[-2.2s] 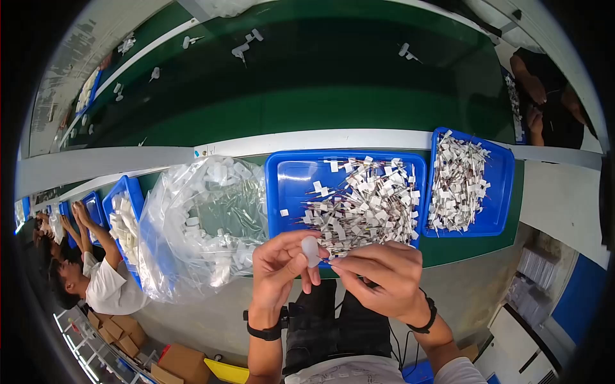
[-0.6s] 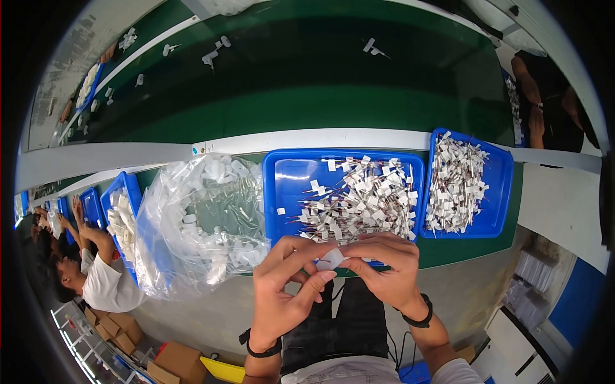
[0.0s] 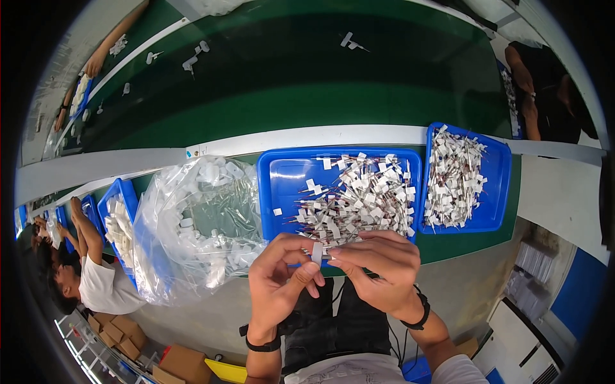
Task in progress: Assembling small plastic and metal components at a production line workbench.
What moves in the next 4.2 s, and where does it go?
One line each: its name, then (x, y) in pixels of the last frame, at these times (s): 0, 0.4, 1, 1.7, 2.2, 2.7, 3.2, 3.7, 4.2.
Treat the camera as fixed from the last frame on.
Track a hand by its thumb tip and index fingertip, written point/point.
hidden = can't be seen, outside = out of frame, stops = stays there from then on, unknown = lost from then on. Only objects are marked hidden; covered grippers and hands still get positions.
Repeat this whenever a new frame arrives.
small translucent white plastic housing: (317, 253) (311, 254) (318, 254) (317, 250) (292, 98) hidden hidden hidden hidden
small white component with metal leads: (327, 252) (321, 257) (328, 256) (326, 252) (304, 90) hidden hidden hidden hidden
clear plastic bag: (198, 228) (198, 228) (198, 228) (198, 228) (198, 228) (198, 228) (186, 219) (190, 202) (218, 189)
left hand: (314, 263)/(314, 246) (311, 261)/(308, 250) (318, 263)/(316, 251) (320, 259)/(314, 249) (292, 144)/(258, 123) (211, 288)/(208, 288) (138, 241)/(147, 241) (195, 208)/(190, 190) (166, 209)/(181, 220)
right hand: (336, 257)/(337, 253) (336, 261)/(331, 260) (339, 255)/(334, 256) (333, 252)/(335, 252) (379, 247)/(382, 223) (361, 287)/(366, 270) (339, 291)/(336, 275) (217, 236)/(227, 192) (270, 205)/(279, 212)

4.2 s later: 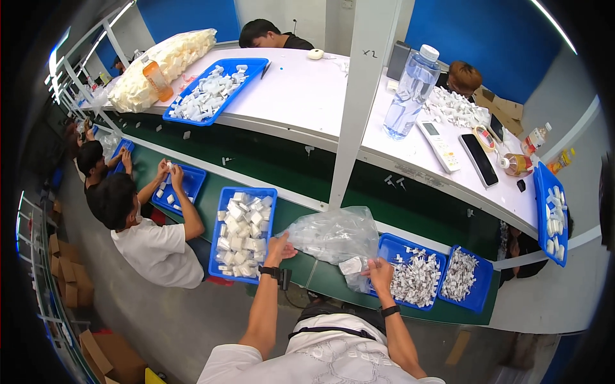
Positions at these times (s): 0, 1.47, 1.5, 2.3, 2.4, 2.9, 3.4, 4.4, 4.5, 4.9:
clear plastic bag: (332, 240) (338, 226) (337, 225) (355, 235) (354, 238) (329, 232) (324, 249) (330, 244) (331, 245) (327, 240)
left hand: (286, 231)/(290, 244) (279, 212)/(281, 218) (278, 214)/(279, 220) (315, 210)/(309, 218) (315, 209)/(310, 218) (275, 202)/(279, 204) (280, 231)/(282, 231) (304, 212)/(296, 207) (303, 215)/(290, 212) (296, 222)/(286, 230)
right hand: (368, 260)/(370, 266) (367, 228)/(370, 231) (367, 229)/(369, 231) (385, 242)/(388, 243) (385, 243)/(388, 245) (350, 261)/(359, 262) (316, 289)/(321, 271) (344, 287)/(344, 295) (345, 284)/(342, 296) (334, 273)/(333, 276)

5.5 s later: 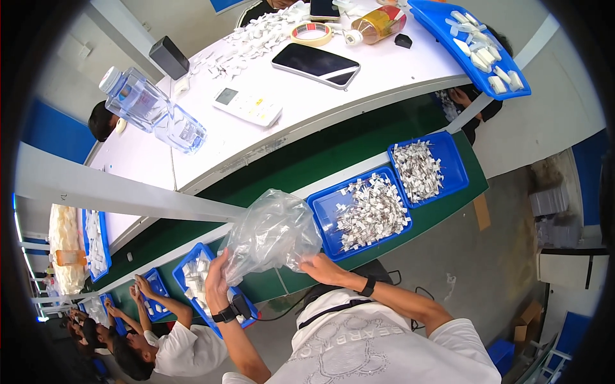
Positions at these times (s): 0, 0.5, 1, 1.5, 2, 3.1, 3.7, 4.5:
clear plastic bag: (271, 235) (270, 235) (260, 244) (255, 248) (257, 254) (257, 262) (286, 237) (278, 234)
left hand: (224, 249)/(232, 250) (220, 267)/(225, 263) (211, 273)/(217, 269) (202, 270)/(211, 266) (235, 276)/(233, 272) (216, 277)/(218, 274) (235, 244)/(241, 244) (237, 241)/(242, 239)
right hand: (300, 265)/(301, 266) (319, 245)/(313, 242) (303, 257)/(303, 259) (313, 257)/(317, 256) (288, 274)/(278, 275) (276, 263)/(273, 252) (320, 254)/(308, 246) (288, 256)/(276, 250)

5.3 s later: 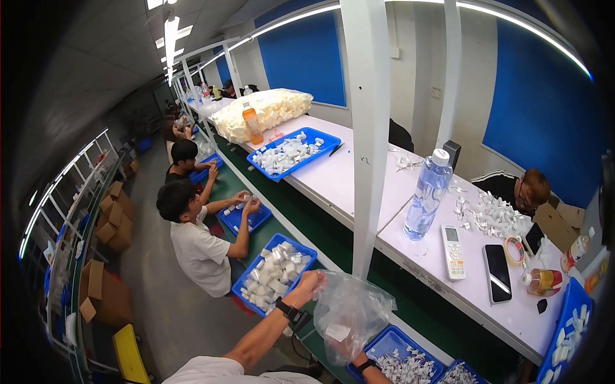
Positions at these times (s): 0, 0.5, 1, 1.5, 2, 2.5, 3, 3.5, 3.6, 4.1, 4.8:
clear plastic bag: (350, 313) (347, 318) (329, 307) (323, 307) (339, 308) stops
left hand: (321, 274)/(325, 275) (320, 279)/(324, 280) (299, 270)/(300, 272) (291, 277)/(295, 282) (312, 281)/(317, 288) (311, 276)/(315, 283) (307, 271)/(310, 276) (310, 269)/(311, 275) (313, 269)/(313, 275) (312, 269)/(315, 275) (320, 265)/(321, 271)
right hand: (329, 339)/(330, 328) (338, 348)/(345, 338) (333, 338)/(342, 324) (314, 302)/(319, 288) (317, 308)/(317, 296) (321, 304)/(324, 293) (322, 303)/(326, 292) (320, 308)/(329, 298) (320, 308)/(329, 299) (320, 308)/(329, 300) (319, 303)/(329, 297)

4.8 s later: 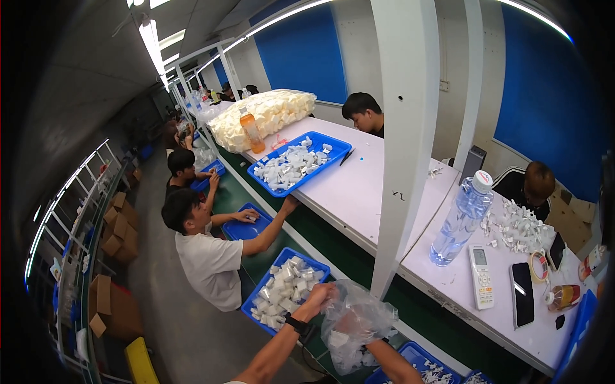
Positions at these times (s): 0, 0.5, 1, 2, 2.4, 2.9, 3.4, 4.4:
clear plastic bag: (357, 322) (356, 322) (346, 320) (344, 316) (339, 311) (340, 313) (340, 308) (325, 301)
left hand: (333, 283)/(335, 289) (337, 283)/(339, 287) (317, 272)/(321, 273) (330, 270)/(333, 274) (323, 259)/(324, 268) (316, 259)/(316, 268) (321, 257)/(323, 267) (312, 244)/(314, 252)
right hand: (333, 320)/(343, 313) (328, 321)/(336, 314) (347, 334)/(355, 328) (335, 343)/(334, 334) (331, 334)/(330, 326) (349, 348)/(348, 342) (346, 347)/(346, 335) (343, 323)/(346, 315)

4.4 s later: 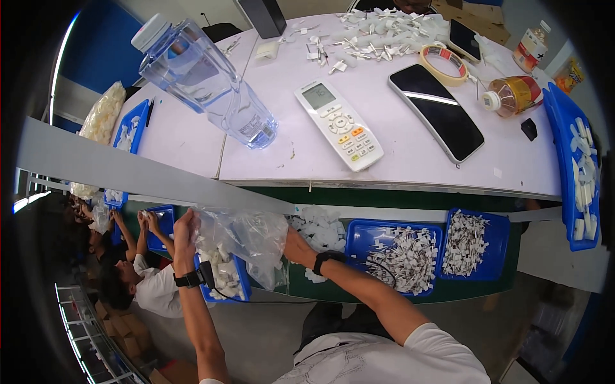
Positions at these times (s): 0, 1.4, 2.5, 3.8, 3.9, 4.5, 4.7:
clear plastic bag: (245, 242) (229, 247) (237, 252) (307, 248) (307, 248) (327, 250) (325, 249)
left hand: (188, 209)/(195, 213) (173, 223)/(178, 233) (192, 236)/(197, 244) (279, 260)/(280, 259) (294, 263)/(292, 261) (291, 263)/(292, 255) (293, 257)/(288, 252)
right hand: (282, 244)/(278, 235) (273, 266)/(269, 259) (244, 252)/(238, 242) (309, 247)/(301, 238) (315, 262)/(303, 246) (334, 251)/(328, 248) (333, 249)/(329, 246)

